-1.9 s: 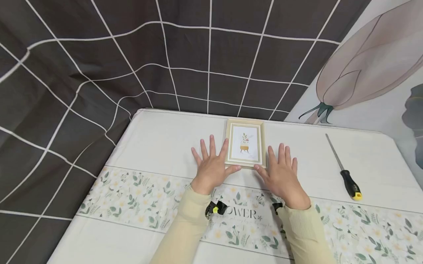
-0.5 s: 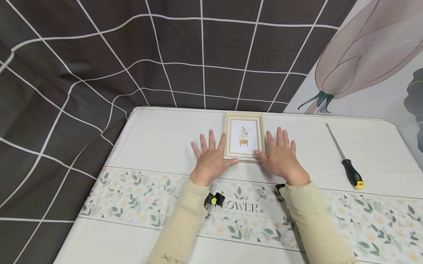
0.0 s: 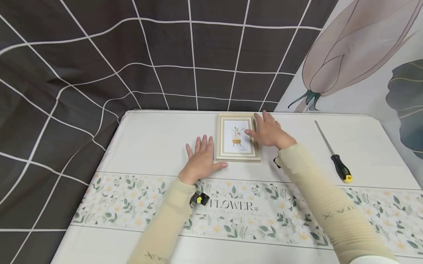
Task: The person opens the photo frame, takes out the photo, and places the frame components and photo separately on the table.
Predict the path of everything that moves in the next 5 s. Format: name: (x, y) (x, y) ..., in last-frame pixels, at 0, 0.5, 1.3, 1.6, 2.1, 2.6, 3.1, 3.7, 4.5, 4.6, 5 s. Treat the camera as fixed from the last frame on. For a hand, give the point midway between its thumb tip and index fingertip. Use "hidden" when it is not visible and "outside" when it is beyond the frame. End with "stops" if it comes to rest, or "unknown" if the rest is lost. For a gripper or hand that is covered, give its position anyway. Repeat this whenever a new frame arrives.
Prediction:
cream photo frame: (237, 136) (237, 136) (238, 137) (238, 137) (237, 135) (237, 132) (237, 129) stops
left hand: (221, 150) (222, 151) (223, 154) (224, 154) (222, 150) (222, 146) (222, 139) (226, 135) (232, 134) stops
right hand: (253, 121) (250, 115) (247, 115) (248, 115) (247, 113) (248, 108) (248, 103) (245, 102) (243, 100) stops

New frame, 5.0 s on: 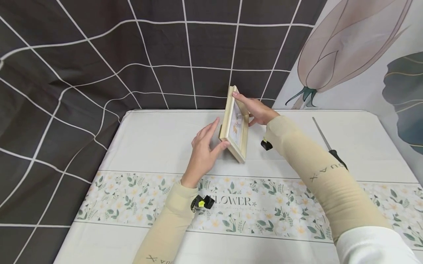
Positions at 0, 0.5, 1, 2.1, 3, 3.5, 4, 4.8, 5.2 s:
left hand: (226, 130) (219, 129) (218, 130) (221, 135) (222, 138) (221, 138) (221, 138) stops
right hand: (239, 97) (240, 97) (241, 98) (243, 95) (249, 93) (253, 93) (256, 94) (256, 97) (259, 101)

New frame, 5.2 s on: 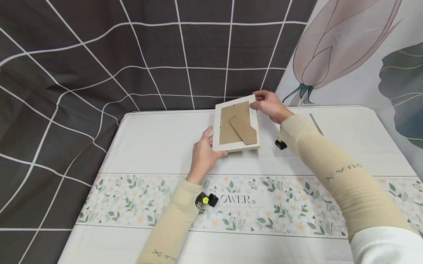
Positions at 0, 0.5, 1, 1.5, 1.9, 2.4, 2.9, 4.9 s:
cream photo frame: (236, 124) (237, 127) (239, 130) (240, 133) stops
left hand: (221, 139) (222, 141) (224, 144) (226, 146) (226, 145) (227, 145) (226, 138) (231, 136)
right hand: (255, 99) (257, 105) (258, 110) (258, 114) (260, 114) (260, 115) (270, 111) unknown

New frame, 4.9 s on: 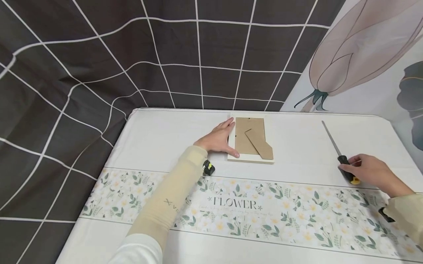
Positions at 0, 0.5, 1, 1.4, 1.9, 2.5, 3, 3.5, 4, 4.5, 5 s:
black and yellow screwdriver: hidden hidden (335, 150) (327, 147) (311, 146) (289, 147) (276, 143) (269, 144) (266, 144) (263, 145) (261, 145)

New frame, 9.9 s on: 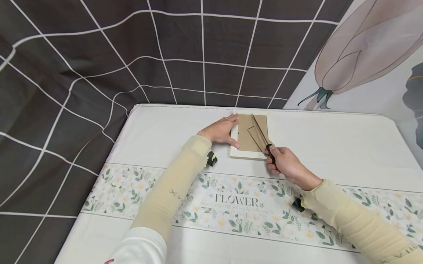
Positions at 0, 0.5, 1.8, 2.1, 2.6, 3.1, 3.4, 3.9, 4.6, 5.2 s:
black and yellow screwdriver: (267, 142) (281, 132) (260, 114) (259, 117) (262, 119) (268, 123) (272, 125) (275, 129) (278, 137) (276, 143)
left hand: (242, 132) (243, 131) (250, 164) (251, 166) (250, 165) (247, 165) (245, 162) (242, 155) (240, 148) (241, 139)
right hand: (271, 150) (287, 145) (269, 114) (269, 115) (272, 118) (279, 122) (282, 124) (285, 128) (289, 137) (289, 144)

